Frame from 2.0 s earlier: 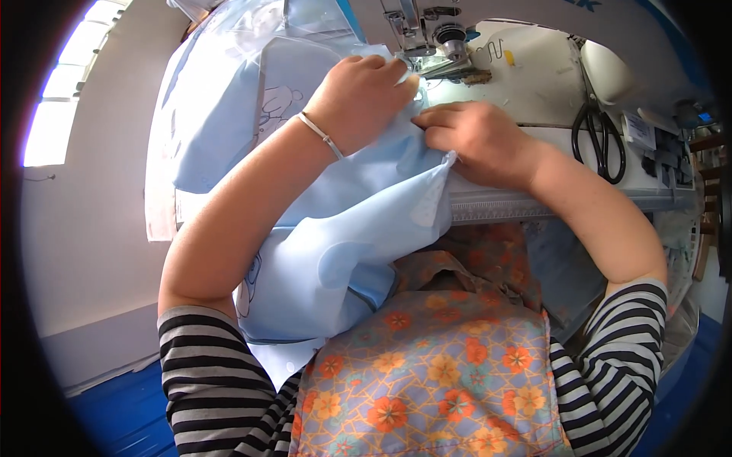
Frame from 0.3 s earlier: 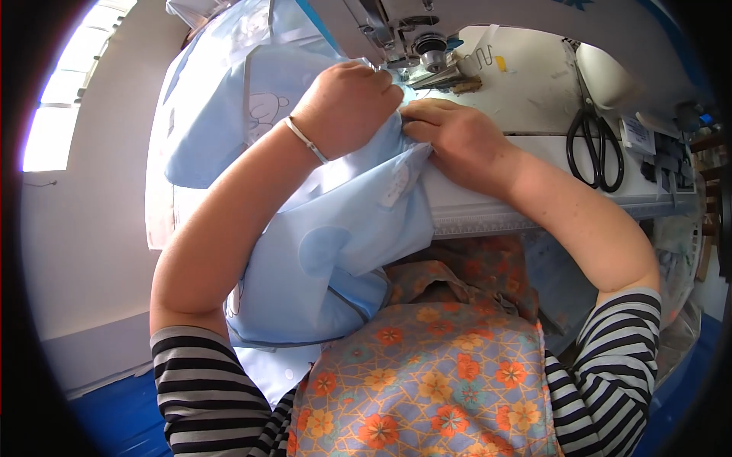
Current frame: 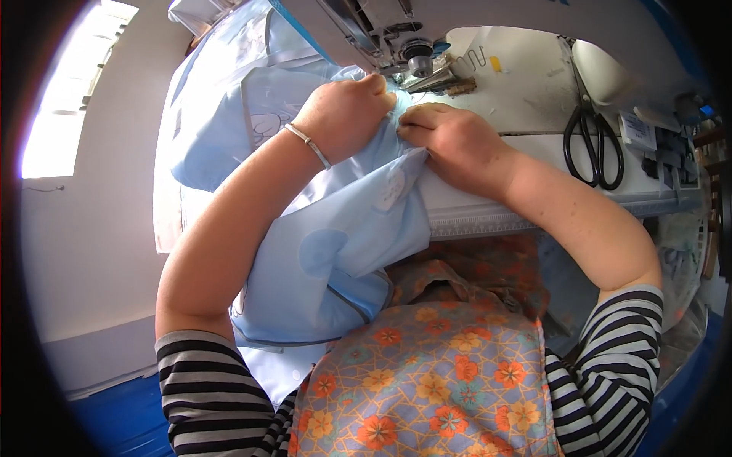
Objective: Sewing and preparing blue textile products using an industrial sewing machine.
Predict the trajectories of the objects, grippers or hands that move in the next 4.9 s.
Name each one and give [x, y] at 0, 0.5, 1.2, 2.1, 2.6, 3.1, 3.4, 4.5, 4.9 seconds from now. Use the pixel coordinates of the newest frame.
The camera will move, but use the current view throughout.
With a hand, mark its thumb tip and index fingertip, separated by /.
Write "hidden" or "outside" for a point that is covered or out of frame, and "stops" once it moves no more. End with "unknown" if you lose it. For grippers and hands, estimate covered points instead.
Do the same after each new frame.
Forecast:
light blue printed fabric cover with clear plastic panel: [337, 200] [348, 214] [344, 208] [301, 212] [302, 199] [282, 198] [301, 179] [287, 163] [292, 175]
left hand: [374, 115]/[383, 105] [391, 122]/[394, 117] [392, 118]/[396, 116] [225, 235]/[229, 223] [221, 214]/[208, 195] [146, 38]/[147, 20] [206, 100]/[187, 80] [375, 165]/[380, 154] [386, 170]/[395, 137]
right hand: [423, 144]/[415, 141] [425, 145]/[416, 137] [427, 136]/[421, 131] [426, 149]/[415, 115] [438, 253]/[444, 215] [299, 271]/[291, 245] [425, 293]/[402, 261] [420, 214]/[414, 207] [426, 217]/[419, 212]

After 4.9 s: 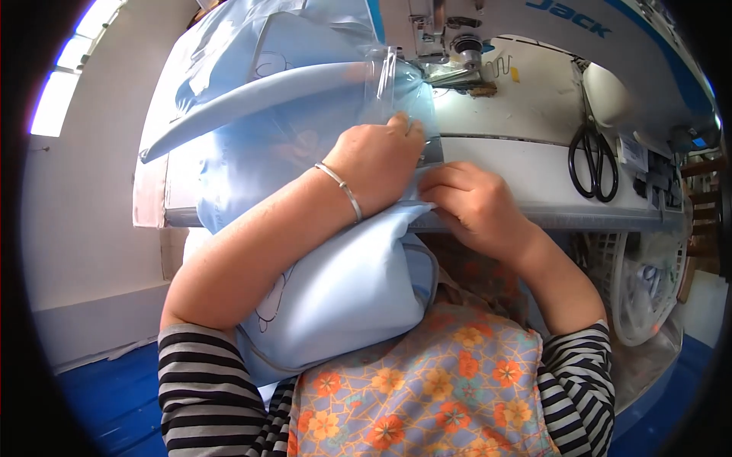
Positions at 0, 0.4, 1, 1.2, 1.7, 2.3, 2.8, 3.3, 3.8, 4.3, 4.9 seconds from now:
light blue printed fabric cover with clear plastic panel: [303, 149] [307, 142] [308, 130] [305, 131] [303, 127] [345, 210] [336, 201] [356, 203] [348, 201] [364, 197] [355, 191]
left hand: [400, 157]/[410, 127] [413, 151]/[413, 123] [407, 144]/[412, 131] [408, 136]/[421, 118] [398, 134]/[417, 120] [400, 119]/[410, 109] [386, 78]/[394, 81] [391, 89]/[396, 89] [396, 98]/[407, 94] [402, 124]/[414, 114] [396, 96]/[400, 92]
right hand: [437, 206]/[431, 201] [447, 191]/[437, 183] [436, 179]/[418, 169] [435, 174]/[420, 163] [433, 159]/[422, 146] [435, 129]/[429, 107] [368, 164]/[345, 165] [468, 172]/[458, 154] [458, 143]/[445, 113] [468, 165]/[450, 153] [425, 148]/[429, 123]

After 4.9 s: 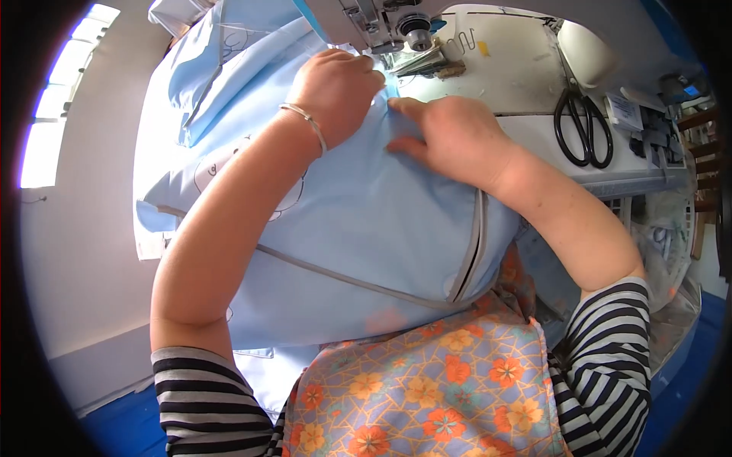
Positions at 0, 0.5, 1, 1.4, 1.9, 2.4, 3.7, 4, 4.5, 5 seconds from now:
light blue printed fabric cover with clear plastic panel: [337, 194] [336, 194] [335, 195] [330, 181] [340, 188] [327, 182] [329, 189] [337, 203] [289, 162] [283, 172]
left hand: [365, 92]/[368, 87] [375, 94]/[381, 88] [372, 101]/[384, 83] [325, 67]/[339, 53] [370, 95]/[382, 82] [345, 88]/[379, 83] [366, 99]/[375, 94] [383, 104]/[386, 99] [381, 102]/[388, 87] [363, 150]/[368, 110]
right hand: [401, 140]/[402, 113] [396, 125]/[387, 101] [425, 120]/[403, 109] [413, 111]/[401, 102] [423, 116]/[407, 104] [422, 114]/[408, 104] [415, 102]/[405, 97] [416, 101]/[409, 99] [422, 114]/[409, 103] [408, 106]/[410, 100]

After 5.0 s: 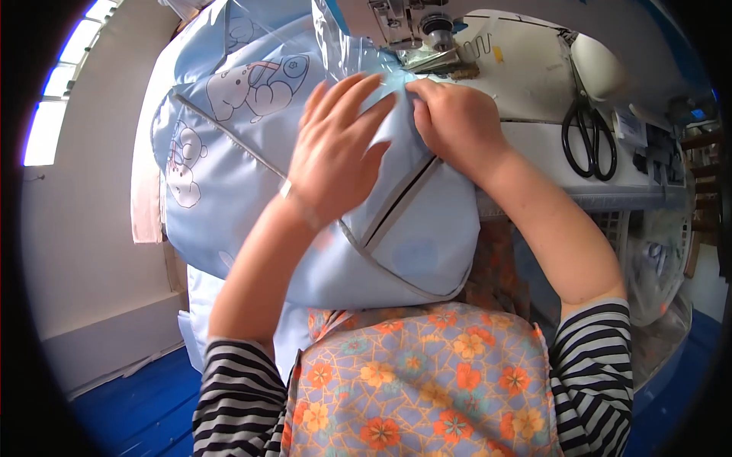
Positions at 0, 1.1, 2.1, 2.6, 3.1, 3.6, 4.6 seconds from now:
light blue printed fabric cover with clear plastic panel: [286, 160] [303, 157] [283, 146] [272, 116] [261, 115] [261, 166] [291, 225]
left hand: [370, 144]/[380, 103] [232, 99]/[236, 90] [254, 103]/[259, 73] [249, 14]/outside [159, 2]/outside [316, 388]/[312, 389] [386, 136]/[380, 129]
right hand: [420, 104]/[422, 98] [431, 228]/[398, 190] [492, 209]/[474, 168] [340, 211]/[320, 158] [333, 206]/[321, 154] [325, 193]/[315, 155] [448, 265]/[430, 251]

